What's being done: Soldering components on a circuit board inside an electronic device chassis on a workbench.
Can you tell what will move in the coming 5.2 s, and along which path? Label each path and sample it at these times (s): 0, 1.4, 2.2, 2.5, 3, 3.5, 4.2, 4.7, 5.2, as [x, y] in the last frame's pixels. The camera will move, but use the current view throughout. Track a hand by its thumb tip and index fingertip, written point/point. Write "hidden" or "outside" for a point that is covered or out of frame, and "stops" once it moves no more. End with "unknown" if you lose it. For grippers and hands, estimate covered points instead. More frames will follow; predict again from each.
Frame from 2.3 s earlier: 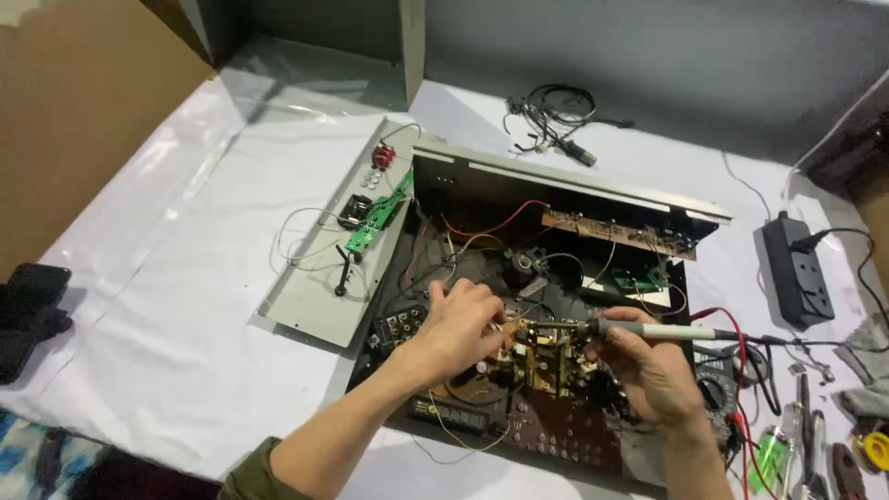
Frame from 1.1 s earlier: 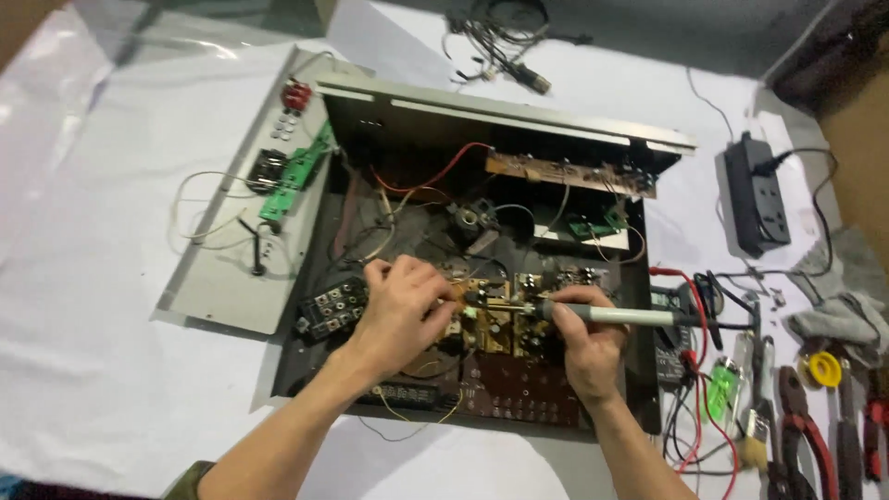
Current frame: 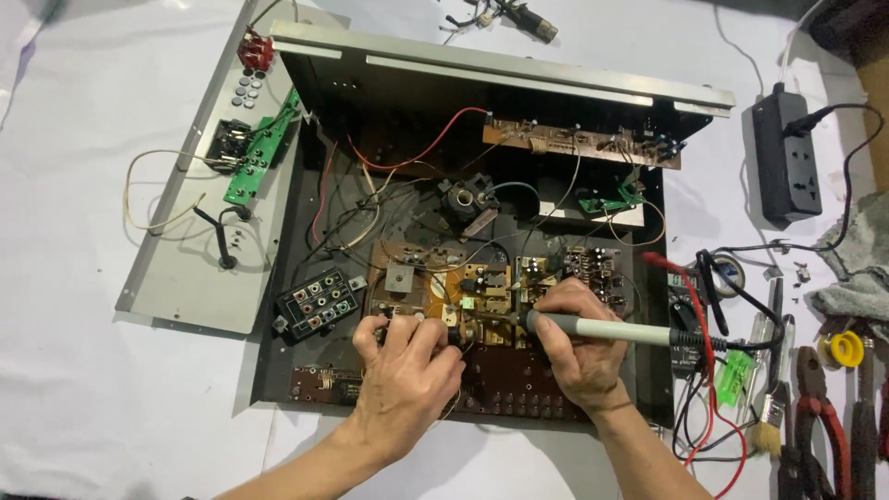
white and grey soldering iron: [583, 328] [567, 303] [563, 299] [560, 293] [555, 282] [593, 309] [577, 362] [561, 375] [562, 375]
red multimeter probe with lead: [664, 262] [664, 262] [598, 242] [790, 217] outside [885, 231] stops
left hand: [452, 350]/[443, 367] [509, 324]/[532, 288] [503, 319]/[525, 289] [499, 314]/[519, 285] [497, 311]/[514, 276] [512, 316]/[532, 276] [456, 346]/[444, 323] stops
right hand: [537, 319]/[536, 314] [553, 342]/[555, 322] [696, 304]/[710, 298] outside outside [551, 299]/[537, 270] [531, 343]/[528, 334] [517, 351]/[518, 338] [514, 350]/[517, 337]

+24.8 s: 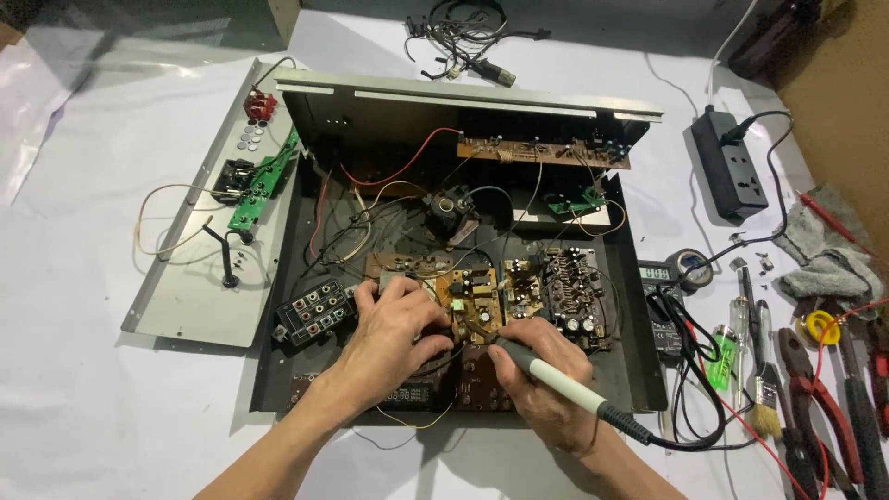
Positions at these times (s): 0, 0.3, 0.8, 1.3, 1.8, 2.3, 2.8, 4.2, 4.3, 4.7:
white and grey soldering iron: [539, 369] [539, 367] [562, 360] [548, 358] [547, 360] [546, 360] [553, 360] [548, 358] [550, 356] [556, 355]
right hand: [493, 349]/[502, 335] [496, 349]/[502, 335] [514, 343]/[513, 326] [501, 340]/[504, 324] [500, 344]/[504, 330] [500, 343]/[504, 330] [505, 343]/[507, 330] stops

